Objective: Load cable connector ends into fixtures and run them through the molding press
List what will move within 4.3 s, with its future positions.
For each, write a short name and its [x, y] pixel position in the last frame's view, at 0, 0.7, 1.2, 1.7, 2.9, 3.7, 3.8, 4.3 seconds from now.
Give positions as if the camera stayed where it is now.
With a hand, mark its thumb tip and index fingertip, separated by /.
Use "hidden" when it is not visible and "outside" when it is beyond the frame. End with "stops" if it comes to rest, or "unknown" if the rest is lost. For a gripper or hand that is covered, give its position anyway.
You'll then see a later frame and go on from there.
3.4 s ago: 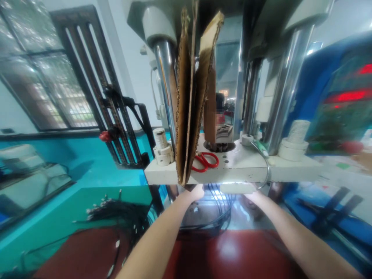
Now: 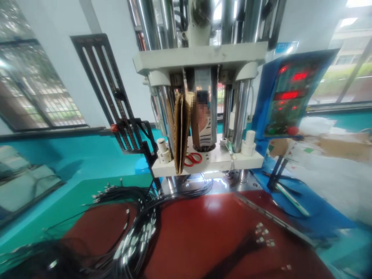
bundle of black cables with metal connectors: [241, 252] [241, 252] [241, 252] [244, 249] outside outside outside outside

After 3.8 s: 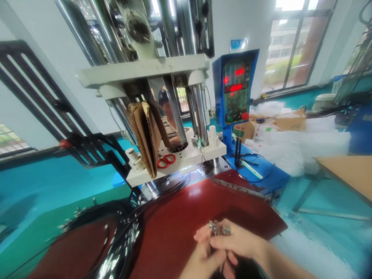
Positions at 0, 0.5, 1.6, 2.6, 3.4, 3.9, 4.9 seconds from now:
metal fixture bar: [238, 188] [238, 188] [217, 208] [215, 208] [217, 206] [212, 205] [213, 204]
bundle of black cables with metal connectors: [220, 248] [219, 250] [215, 235] [214, 235] [211, 250] [209, 245] [205, 253]
left hand: [227, 251]/[230, 257] [224, 220]/[228, 238] [227, 229]/[223, 234] [228, 228]/[223, 234] [223, 226]/[219, 228] [220, 224]/[219, 227] [206, 217]/[203, 224]
right hand: [212, 239]/[202, 239] [206, 220]/[194, 214] [227, 214]/[218, 208] [223, 217]/[217, 208] [227, 214]/[220, 208] [222, 218]/[217, 209] [224, 217]/[219, 209]

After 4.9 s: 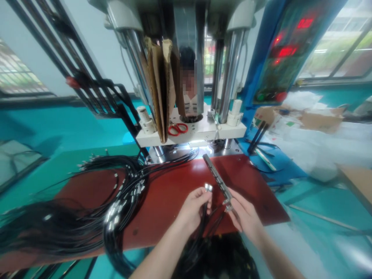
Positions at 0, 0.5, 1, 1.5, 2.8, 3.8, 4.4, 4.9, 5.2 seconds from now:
metal fixture bar: [219, 182] [218, 182] [217, 183] [218, 183] [217, 189] [213, 188] [214, 190] [211, 190] [211, 193]
bundle of black cables with metal connectors: [205, 220] [214, 220] [213, 220] [207, 220] [206, 219] [203, 216] [204, 216] [203, 218] [203, 224]
left hand: [211, 192]/[207, 197] [218, 197]/[216, 205] [219, 198]/[219, 208] [213, 191]/[216, 197] [208, 188]/[206, 198] [201, 180]/[203, 190] [200, 183]/[201, 192] [202, 182]/[200, 192] [203, 186]/[202, 188]
right hand: [230, 197]/[224, 188] [229, 198]/[224, 190] [228, 199]/[223, 190] [228, 197]/[223, 189] [227, 200]/[223, 191] [225, 201]/[221, 192] [226, 202]/[221, 193] [223, 205]/[217, 193] [223, 203]/[217, 193]

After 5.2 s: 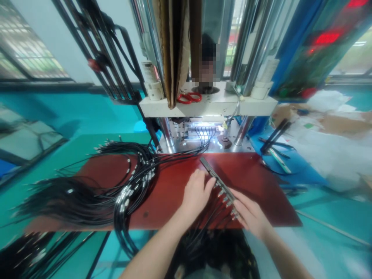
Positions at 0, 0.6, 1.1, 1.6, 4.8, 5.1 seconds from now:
bundle of black cables with metal connectors: [184, 154] [184, 154] [184, 154] [184, 154] hidden [208, 155]
bundle of black cables with metal connectors: [211, 217] [210, 207] [207, 207] [204, 205] hidden hidden
left hand: [213, 180]/[212, 182] [236, 225]/[236, 227] [215, 173]/[208, 180] [211, 173]/[209, 178] [198, 158]/[198, 154] [203, 163]/[206, 157]

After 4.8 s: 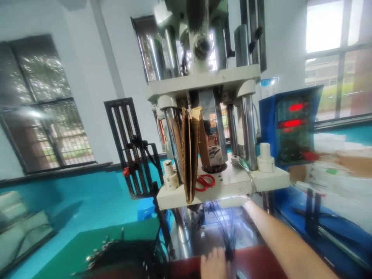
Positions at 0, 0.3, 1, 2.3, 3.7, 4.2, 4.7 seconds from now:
metal fixture bar: hidden hidden [251, 260] [286, 269] stops
bundle of black cables with metal connectors: hidden [238, 255] outside [251, 271] outside outside outside
left hand: [224, 262]/[223, 250] [237, 278]/[237, 262] outside [261, 261]/[266, 277] outside outside unknown

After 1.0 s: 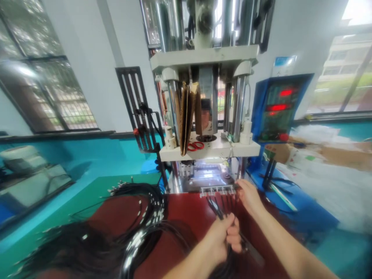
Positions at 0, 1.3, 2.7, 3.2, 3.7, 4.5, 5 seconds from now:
metal fixture bar: [250, 248] [250, 248] [250, 248] [250, 248] [238, 219] hidden hidden
metal fixture bar: [219, 191] [240, 201] stops
bundle of black cables with metal connectors: [223, 220] [219, 204] [46, 193] [71, 267] [71, 267] hidden hidden
bundle of black cables with metal connectors: [230, 267] [230, 267] hidden hidden [241, 259] [220, 194] [214, 187]
left hand: [234, 212]/[235, 222] [226, 195]/[227, 203] outside/[15, 140] [53, 206]/[60, 205] outside [226, 194]/[228, 198] [219, 182]/[219, 184]
right hand: [236, 181]/[236, 183] [255, 205]/[249, 204] unknown

